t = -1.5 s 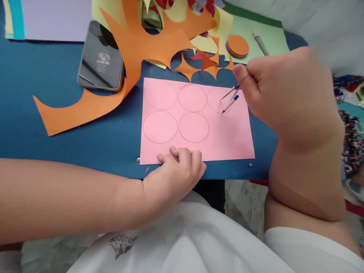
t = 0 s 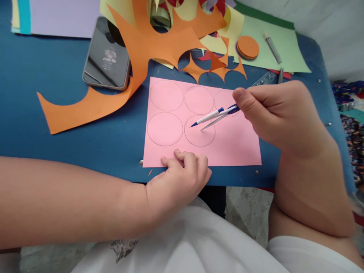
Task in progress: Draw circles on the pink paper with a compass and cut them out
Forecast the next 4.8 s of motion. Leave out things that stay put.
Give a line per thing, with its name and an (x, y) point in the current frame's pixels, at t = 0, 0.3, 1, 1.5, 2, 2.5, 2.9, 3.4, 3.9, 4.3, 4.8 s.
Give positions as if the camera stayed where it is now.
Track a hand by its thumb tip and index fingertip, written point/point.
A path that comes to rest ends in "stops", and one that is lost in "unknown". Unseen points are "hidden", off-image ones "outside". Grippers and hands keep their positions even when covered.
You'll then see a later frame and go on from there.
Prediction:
right hand: (231, 95)/(270, 118) (234, 100)/(275, 122) (231, 99)/(273, 121) (224, 103)/(270, 123) (229, 99)/(264, 125) (230, 99)/(264, 125) (230, 100)/(265, 125) (231, 99)/(269, 126) (230, 99)/(267, 125) (234, 99)/(270, 124) (232, 100)/(271, 122)

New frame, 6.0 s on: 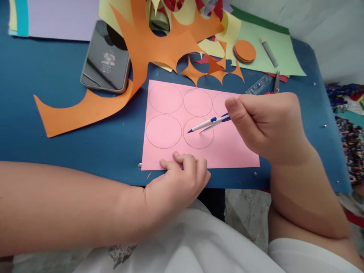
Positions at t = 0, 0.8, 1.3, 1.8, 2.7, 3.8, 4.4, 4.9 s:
blue and white drawing compass: (214, 121) (263, 110) (261, 115) (257, 118) (249, 125) (259, 131) (246, 124) (250, 121)
right hand: (226, 104)/(259, 128) (284, 85)/(325, 118) (287, 89)/(293, 122) unknown

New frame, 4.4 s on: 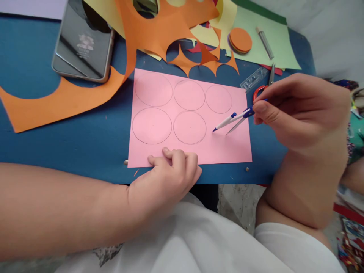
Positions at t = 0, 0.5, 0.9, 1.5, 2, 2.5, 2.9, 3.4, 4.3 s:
blue and white drawing compass: (237, 119) (241, 115) (247, 109) (248, 108) (247, 108) (247, 107) (246, 108) (237, 117) (234, 123)
right hand: (238, 110)/(255, 109) (246, 105)/(264, 108) (260, 100)/(274, 103) (259, 100)/(266, 106) (258, 101)/(264, 105) (258, 100)/(265, 106) (257, 102)/(265, 105) (247, 117)/(252, 117) (248, 124)/(247, 121)

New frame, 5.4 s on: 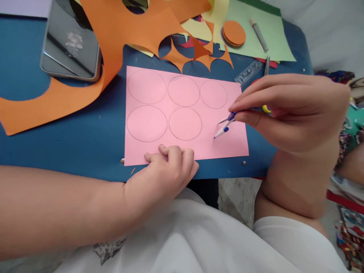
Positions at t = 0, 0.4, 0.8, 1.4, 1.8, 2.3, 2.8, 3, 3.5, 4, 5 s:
blue and white drawing compass: (227, 123) (223, 111) (239, 102) (242, 130) (224, 118) (229, 124) (227, 124) (226, 125) (227, 122) (226, 124) (226, 121)
right hand: (233, 109)/(229, 119) (230, 93)/(230, 100) (254, 90)/(258, 98) (251, 121)/(291, 143) (232, 84)/(238, 105) (230, 100)/(250, 130) (226, 102)/(248, 131) (227, 104)/(248, 132) (230, 99)/(249, 128) (226, 104)/(248, 132) (225, 93)/(239, 121)

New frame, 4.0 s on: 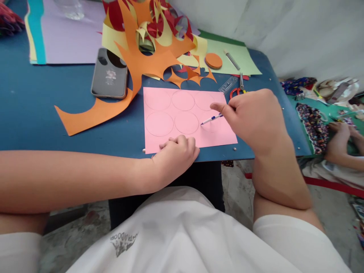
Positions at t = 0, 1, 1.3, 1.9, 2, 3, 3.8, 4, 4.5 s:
right hand: (212, 104)/(230, 121) (209, 97)/(223, 115) stops

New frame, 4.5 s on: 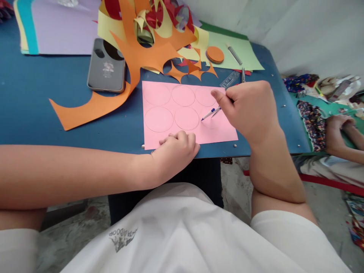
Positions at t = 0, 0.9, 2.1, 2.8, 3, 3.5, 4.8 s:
right hand: (211, 91)/(225, 111) (209, 90)/(224, 111) (214, 87)/(222, 105) (214, 89)/(219, 105) (215, 91)/(219, 106) (214, 92)/(225, 106) (216, 91)/(220, 106)

